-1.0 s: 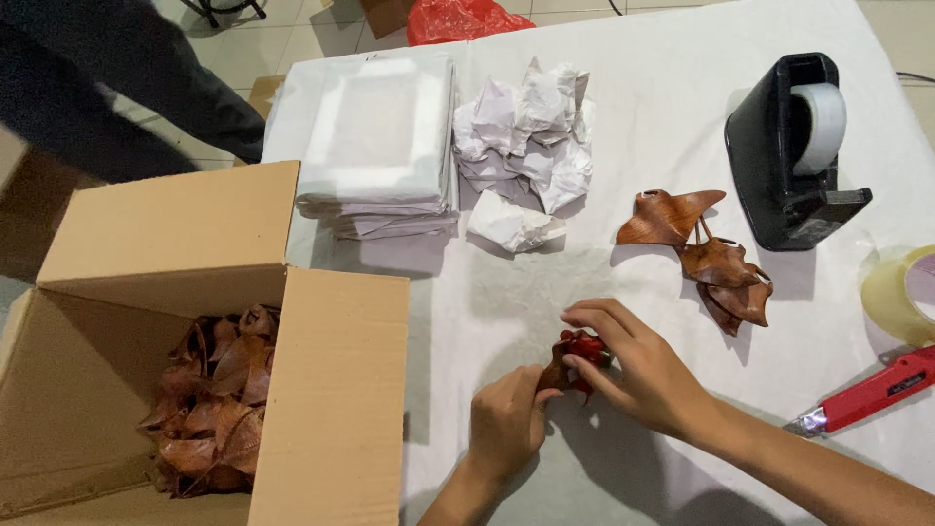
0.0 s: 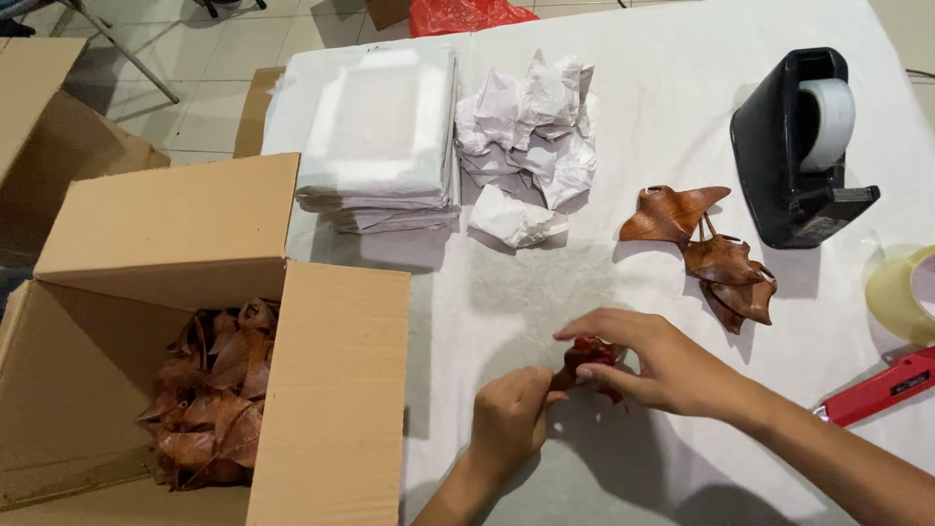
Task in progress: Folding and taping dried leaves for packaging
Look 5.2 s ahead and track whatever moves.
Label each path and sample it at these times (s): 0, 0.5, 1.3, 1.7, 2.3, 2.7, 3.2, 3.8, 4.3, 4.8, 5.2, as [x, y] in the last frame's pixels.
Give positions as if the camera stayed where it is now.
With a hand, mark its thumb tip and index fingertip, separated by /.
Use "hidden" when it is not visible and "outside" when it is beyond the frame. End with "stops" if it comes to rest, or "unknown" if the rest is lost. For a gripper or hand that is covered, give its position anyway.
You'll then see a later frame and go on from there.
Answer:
brown wooden manta ray figurine: [570, 374] [571, 371] [578, 377] [581, 381] [599, 385] [615, 381] [588, 363] [593, 368] [586, 363] stops
small red patterned cloth: [592, 354] [597, 381] [599, 385] [603, 386] [610, 370] [614, 318] [594, 367] [585, 329] [598, 353] [586, 324] [613, 319]
left hand: [562, 388]/[551, 382] [561, 385]/[546, 386] [567, 388]/[552, 386] [569, 389]/[555, 390] [562, 387]/[561, 399] [552, 384]/[576, 389] [562, 380]/[567, 346] stops
right hand: [581, 366]/[557, 337] [583, 355]/[576, 353] [588, 340]/[600, 347] [593, 343]/[601, 351] [603, 336]/[608, 342] [611, 291]/[608, 282] [603, 370]/[590, 360] [602, 331]/[585, 321] [603, 371]/[599, 356] [586, 333]/[581, 326] [627, 361]/[596, 338]

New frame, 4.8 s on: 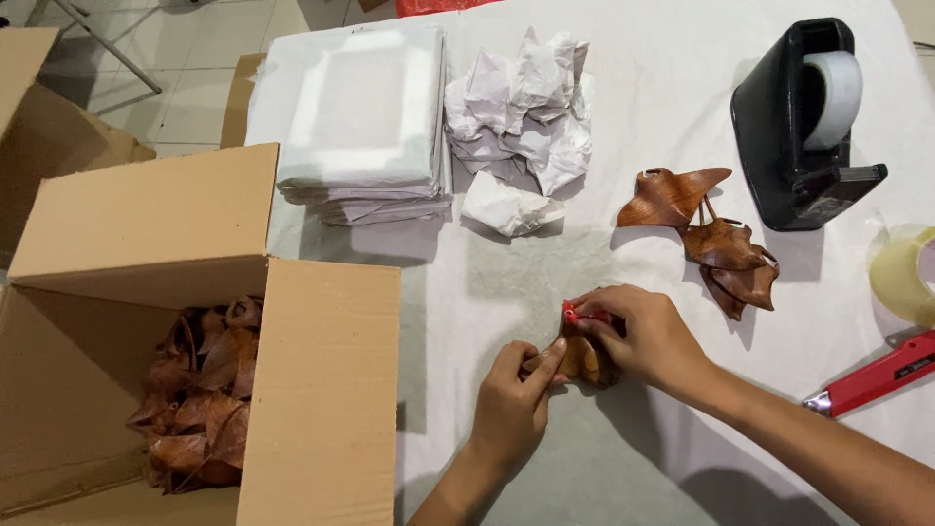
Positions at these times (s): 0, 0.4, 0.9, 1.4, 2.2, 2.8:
small red patterned cloth: [581, 314] [609, 308] [627, 315] [603, 305] [647, 297] [622, 313]
right hand: [582, 323]/[576, 316] [624, 351]/[592, 328] [625, 377]/[599, 337] [582, 374]/[565, 317] [661, 348]/[618, 313] [605, 394]/[589, 321]

